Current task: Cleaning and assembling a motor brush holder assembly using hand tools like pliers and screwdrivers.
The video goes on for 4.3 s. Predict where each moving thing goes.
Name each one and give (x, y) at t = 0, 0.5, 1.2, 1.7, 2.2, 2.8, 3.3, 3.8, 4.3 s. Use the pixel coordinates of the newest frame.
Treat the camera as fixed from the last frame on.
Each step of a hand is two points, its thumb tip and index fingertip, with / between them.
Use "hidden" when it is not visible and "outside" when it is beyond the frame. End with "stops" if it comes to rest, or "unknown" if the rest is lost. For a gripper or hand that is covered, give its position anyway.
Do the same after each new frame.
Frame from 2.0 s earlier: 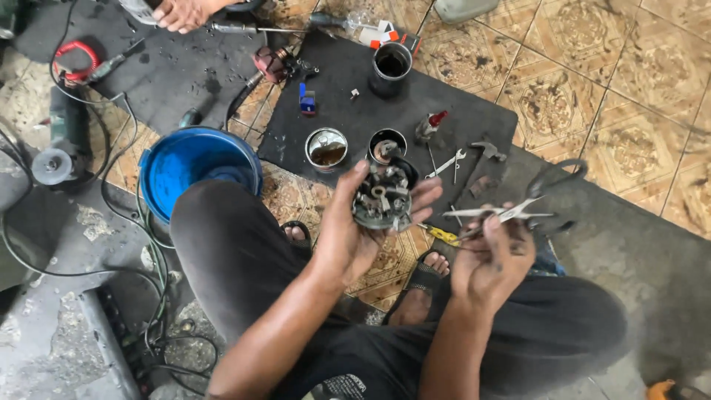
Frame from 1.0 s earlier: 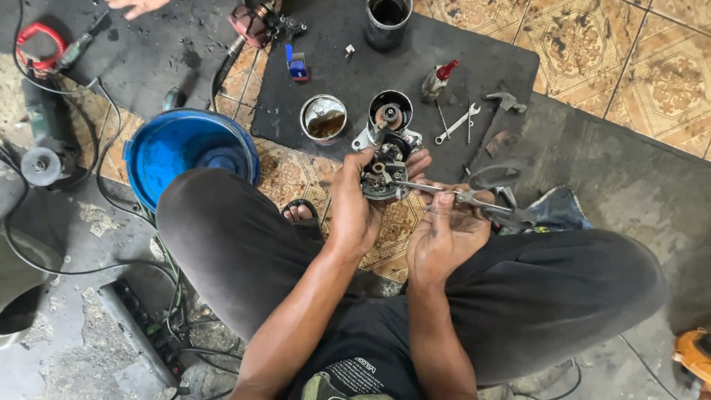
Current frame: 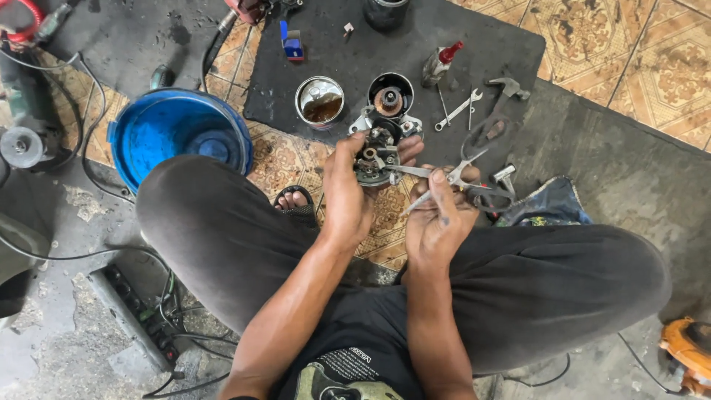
black-handled scissors: (455, 177) (475, 172) (479, 182) (468, 180) (462, 180) (456, 175) (449, 171) (447, 172) (442, 171)
left hand: (360, 131)/(385, 129) (352, 127)/(386, 129) (357, 128)/(398, 134) (367, 133)/(398, 137) (370, 134)/(398, 138) (367, 137)/(378, 145) (368, 134)/(377, 144) (365, 138)/(378, 141) (364, 139)/(375, 138)
right hand: (442, 174)/(461, 175) (461, 188)/(482, 151) (457, 184)/(469, 180) (447, 183)/(461, 181) (443, 184)/(457, 186) (445, 179)/(455, 180) (430, 170)/(439, 172) (430, 172)/(438, 172) (428, 171)/(430, 170)

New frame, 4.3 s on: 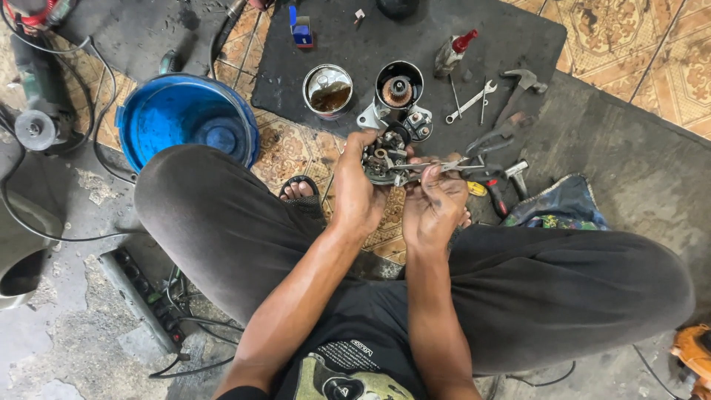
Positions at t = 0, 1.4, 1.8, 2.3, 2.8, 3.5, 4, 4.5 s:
round metal brush holder assembly: (384, 160) (386, 159) (391, 162) (384, 165) (377, 157) (368, 154) (375, 156) (366, 155)
black-handled scissors: (450, 166) (444, 192) (452, 192) (443, 213) (424, 212) (396, 220) (397, 220) (382, 223)
left hand: (371, 131)/(382, 130) (364, 125)/(387, 130) (372, 127)/(395, 130) (365, 137)/(387, 137) (355, 133)/(376, 130) (342, 131)/(368, 126) (347, 137)/(375, 128) (337, 132)/(365, 124)
right hand: (436, 165)/(438, 164) (420, 181)/(441, 181) (431, 186)/(447, 191) (421, 202)/(436, 208) (408, 204)/(425, 212) (384, 201)/(388, 206) (379, 199)/(387, 206) (364, 205)/(373, 205)

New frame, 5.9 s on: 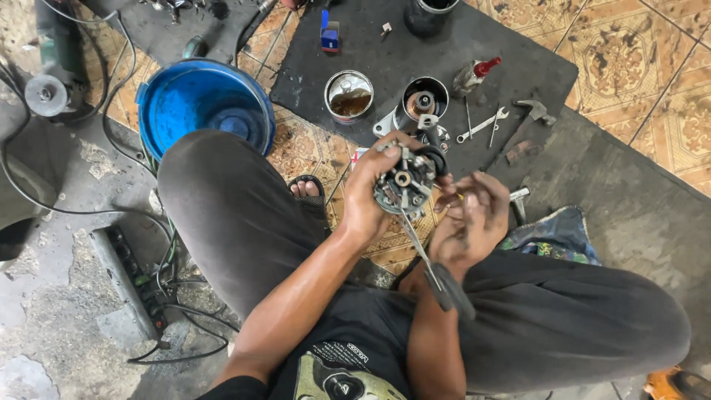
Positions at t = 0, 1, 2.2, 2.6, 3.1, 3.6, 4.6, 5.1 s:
round metal brush holder assembly: (405, 181) (433, 206) (464, 191) (461, 191) (446, 194) (454, 196) (469, 213) (467, 213)
black-handled scissors: (427, 261) (435, 278) (442, 261) (427, 255) (405, 244) (422, 226) (433, 235) (425, 242)
left hand: (392, 154)/(417, 146) (433, 188)/(459, 173) (451, 267)/(473, 162) (450, 259)/(475, 167) (442, 239)/(456, 172) (458, 233)/(470, 179) (469, 236)/(495, 206) (456, 236)/(490, 212)
right hand: (469, 201)/(476, 176) (446, 228)/(511, 162) (473, 196)/(484, 167) (474, 203)/(487, 172) (466, 203)/(483, 168) (472, 210)/(465, 198) (482, 220)/(473, 212) (482, 220)/(472, 214)

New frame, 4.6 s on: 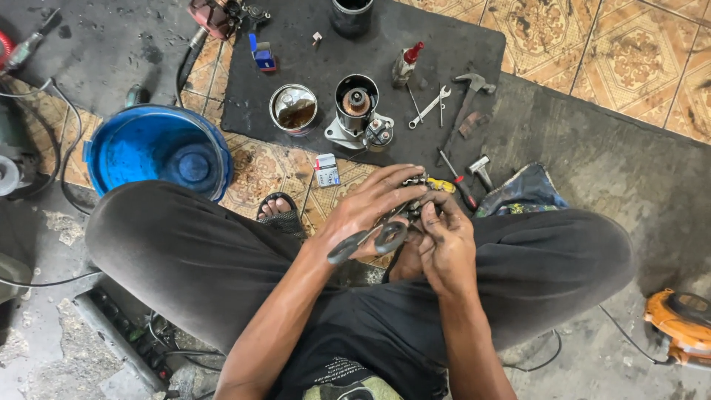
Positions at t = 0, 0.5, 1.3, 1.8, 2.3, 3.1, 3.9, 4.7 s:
round metal brush holder assembly: (414, 200) (416, 200) (418, 197) (417, 198) (406, 228) (227, 180) (210, 181) (221, 173)
black-handled scissors: (378, 230) (379, 238) (381, 240) (394, 249) (443, 296) (241, 197) (248, 220) (245, 223)
left hand: (410, 223)/(428, 189) (408, 225)/(431, 194) (414, 221)/(423, 201) (417, 228)/(420, 201) (410, 275)/(440, 203) (252, 205)/(219, 143) (229, 220)/(203, 201) (225, 215)/(217, 210)
right hand: (433, 203)/(424, 197) (433, 203)/(425, 199) (426, 201)/(418, 199) (428, 201)/(419, 199) (420, 232)/(427, 198) (259, 231)/(250, 193) (268, 227)/(258, 218) (265, 226)/(254, 216)

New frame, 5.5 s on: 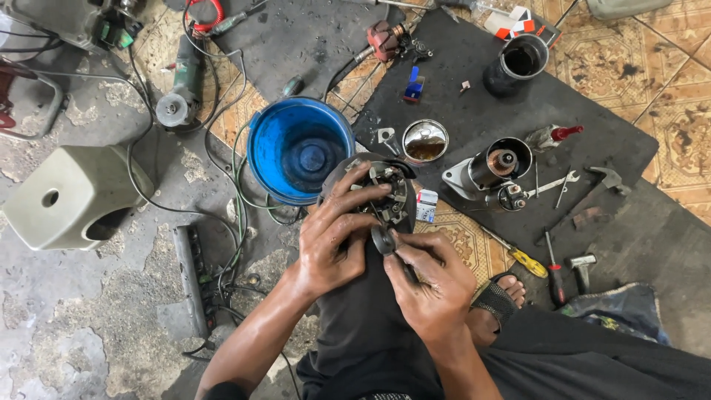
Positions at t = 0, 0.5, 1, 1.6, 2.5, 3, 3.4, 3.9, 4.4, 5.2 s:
black-handled scissors: (386, 241) (392, 240) (394, 248) (428, 230) (412, 234) (406, 240) (401, 238) (393, 236) (391, 244) (390, 244)
left hand: (368, 227)/(376, 225) (372, 235)/(373, 232) (379, 237)/(365, 225) (389, 237)/(403, 167) (395, 230)/(396, 170) (403, 225)/(406, 181) (417, 274)/(405, 175) (406, 257)/(402, 178) (399, 253)/(401, 181) (397, 255)/(399, 183)
right hand: (389, 255)/(391, 244) (388, 254)/(393, 241) (390, 263)/(397, 252) (418, 254)/(423, 246) (411, 254)/(416, 245) (406, 245)/(409, 250) (401, 261)/(405, 242) (401, 276)/(394, 246) (401, 244)/(413, 223) (403, 230)/(405, 215)

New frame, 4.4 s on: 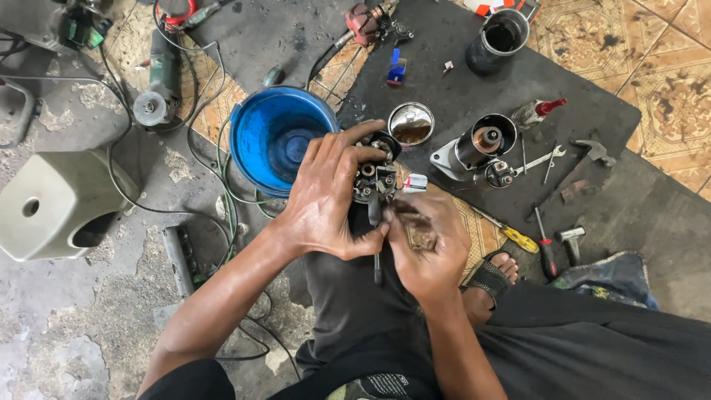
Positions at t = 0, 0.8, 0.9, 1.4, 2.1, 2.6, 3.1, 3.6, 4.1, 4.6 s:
black-handled scissors: (375, 220) (374, 220) (373, 220) (375, 220) (358, 212) (341, 210) (403, 210) (428, 206) (431, 199) (428, 193)
left hand: (384, 229)/(380, 155) (383, 231)/(379, 157) (382, 229)/(379, 156) (383, 229)/(381, 159) (383, 210)/(368, 157) (362, 204)/(359, 158) (370, 225)/(363, 171) (392, 189)/(369, 169) (392, 191)/(366, 165) (388, 193)/(374, 149)
right hand: (387, 220)/(397, 198) (388, 206)/(387, 190) (386, 203)/(390, 185) (386, 206)/(390, 198) (380, 202)/(388, 200) (369, 220)/(388, 210) (395, 225)/(401, 215) (419, 211)/(420, 213) (424, 211)/(427, 202) (427, 208)/(430, 206)

